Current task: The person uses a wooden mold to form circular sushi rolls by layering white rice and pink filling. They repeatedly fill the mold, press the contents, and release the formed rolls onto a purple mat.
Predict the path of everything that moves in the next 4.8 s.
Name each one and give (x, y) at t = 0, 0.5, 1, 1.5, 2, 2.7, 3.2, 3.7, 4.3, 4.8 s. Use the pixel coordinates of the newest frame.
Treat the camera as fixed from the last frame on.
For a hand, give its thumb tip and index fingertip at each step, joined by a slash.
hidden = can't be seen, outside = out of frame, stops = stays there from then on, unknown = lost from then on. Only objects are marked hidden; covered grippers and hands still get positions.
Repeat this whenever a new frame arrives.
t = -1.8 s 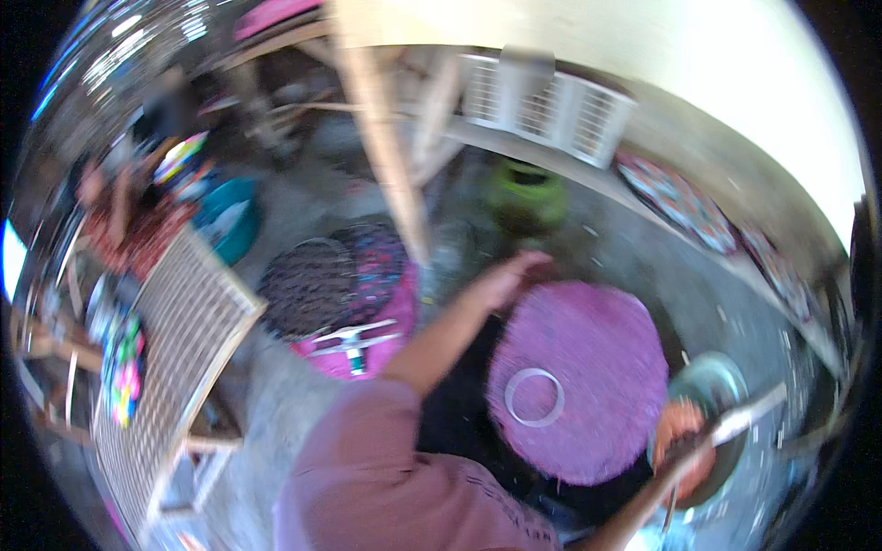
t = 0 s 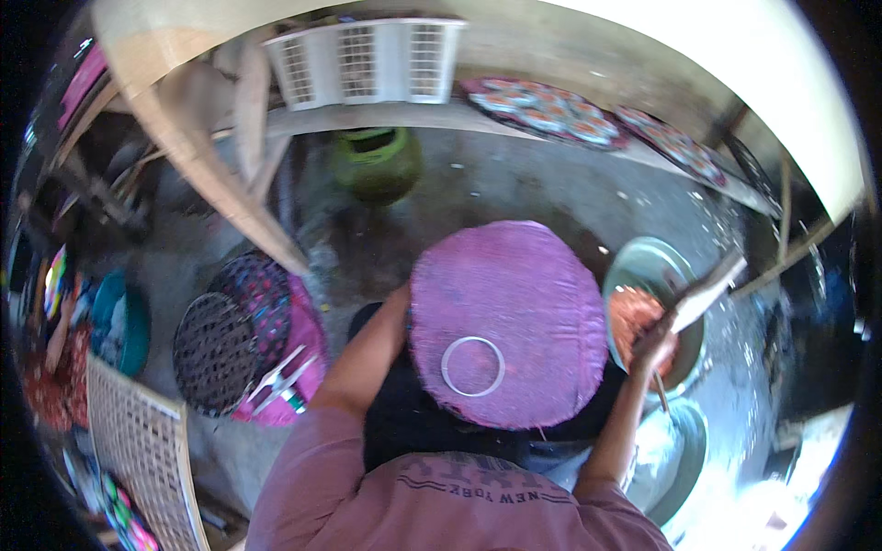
wooden press handle with plunger: (700, 299) (698, 301) (698, 304) (716, 292) (514, 312) (628, 323) (720, 342) (565, 263) (528, 235) (503, 216)
wooden press handle with tube barrel: (686, 296) (687, 297) (686, 300) (703, 289) (517, 347) (606, 400) (630, 272) (501, 97) (488, 237) (553, 281)
flat wooden spatula stick: (660, 388) (660, 388) (660, 388) (660, 388) (660, 388) (660, 388) (661, 382) (662, 376) (655, 342) (640, 347)
left hand: (453, 266)/(452, 243) (441, 241)/(436, 218) (432, 270)/(435, 240) (377, 221)/(360, 178) (525, 365)/(532, 349) (564, 364)/(569, 349) (628, 289)/(655, 252) (502, 156)/(531, 144) (495, 233)/(502, 195) (564, 270)/(558, 247)
right hand: (670, 319)/(659, 320) (678, 319)/(663, 319) (677, 319)/(660, 320) (691, 321)/(681, 320) (589, 332)/(592, 336) (656, 382)/(676, 335) (775, 362)/(775, 369) (655, 344)/(656, 347) (669, 362)/(671, 362) (643, 370)/(646, 370)

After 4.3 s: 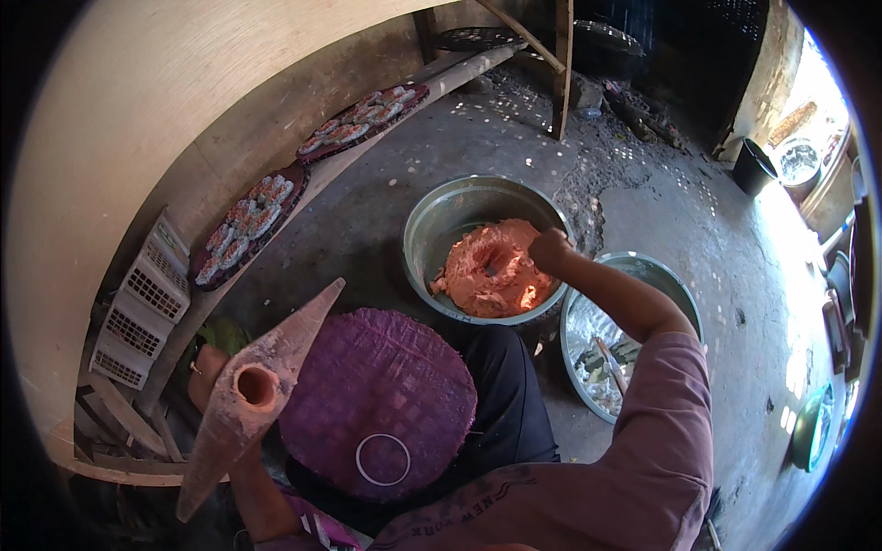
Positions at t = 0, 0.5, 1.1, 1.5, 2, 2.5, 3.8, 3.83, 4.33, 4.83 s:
wooden press handle with plunger: (235, 393) (229, 385) (231, 376) (221, 413) (197, 418) (208, 432) (275, 406) (296, 410) (380, 362) (357, 469)
wooden press handle with tube barrel: (255, 388) (301, 380) (315, 359) (305, 373) (251, 353) (227, 345) (136, 356) (143, 337) (314, 434) (361, 471)
flat wooden spatula stick: (517, 256) (507, 276) (411, 329) (385, 354) (331, 332) (331, 338) (512, 299) stops
left hand: (261, 377)/(230, 362) (304, 364)/(276, 362) (311, 336)/(294, 339) (319, 369)/(293, 354) (265, 346)/(241, 338) (256, 336)/(235, 331) (158, 378)/(161, 369) (170, 376)/(177, 368) (338, 428)/(319, 402) (414, 489)/(410, 459)
right hand: (543, 257)/(545, 254) (526, 289)/(531, 284) (462, 320)/(445, 316) (379, 369)/(334, 354) (364, 332)/(324, 317) (394, 328)/(350, 309) (421, 324)/(396, 322) (410, 327)/(379, 346) (373, 419)/(359, 323) (407, 513)/(343, 441)

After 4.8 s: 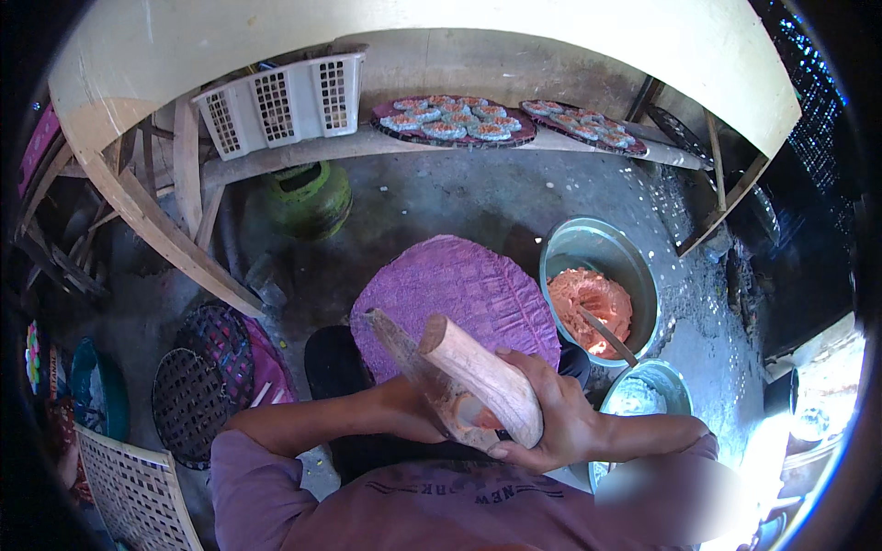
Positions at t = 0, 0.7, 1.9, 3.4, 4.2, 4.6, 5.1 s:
white ring mold: (445, 391) (443, 390) (401, 329) stops
wooden press handle with plunger: (489, 383) (646, 268) (482, 288) (435, 281) (404, 264) (292, 279) (266, 373)
wooden press handle with tube barrel: (434, 388) (567, 273) (415, 323) (417, 307) (409, 297) (337, 331) (213, 385)
left hand: (476, 432)/(491, 405) (439, 366)/(446, 348) (306, 168)/(415, 142) (315, 230)/(350, 223) (278, 215)/(284, 220) (125, 277)/(153, 287) (140, 374)/(226, 392)
right hand: (490, 450)/(508, 350) (645, 354)/(572, 329) (551, 332)/(461, 368) (473, 289)/(484, 337) (423, 278)/(387, 300) (429, 303)/(397, 288) (425, 308)/(409, 301)

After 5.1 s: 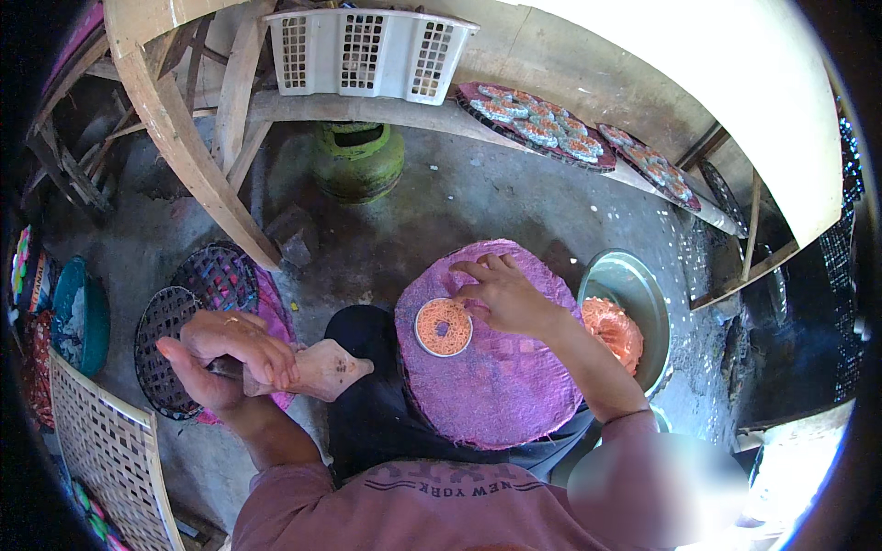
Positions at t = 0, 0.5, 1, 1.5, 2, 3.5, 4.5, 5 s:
white ring mold: (444, 326) (442, 327) (443, 327) (468, 372) hidden (457, 387) (485, 397) (504, 414)
wooden press handle with plunger: (314, 369) (317, 372) (317, 373) (317, 374) (460, 381) (481, 340) (440, 328) (526, 378)
wooden press handle with tube barrel: (241, 375) (235, 373) (232, 373) (224, 374) (394, 376) (458, 358) hidden hidden
left hand: (143, 350)/(253, 381) (147, 353)/(254, 384) (148, 356)/(255, 385) (154, 378)/(253, 373) (223, 222)/(314, 290) (359, 221)/(377, 255) (244, 197)/(261, 252) (389, 203)/(419, 270)
right hand: (472, 311)/(458, 300) (466, 307)/(459, 299) (451, 359)/(447, 293) (470, 405)/(482, 331) (539, 400)/(480, 386) (533, 352)/(508, 393) (478, 425)/(496, 362) (586, 389)/(546, 393)

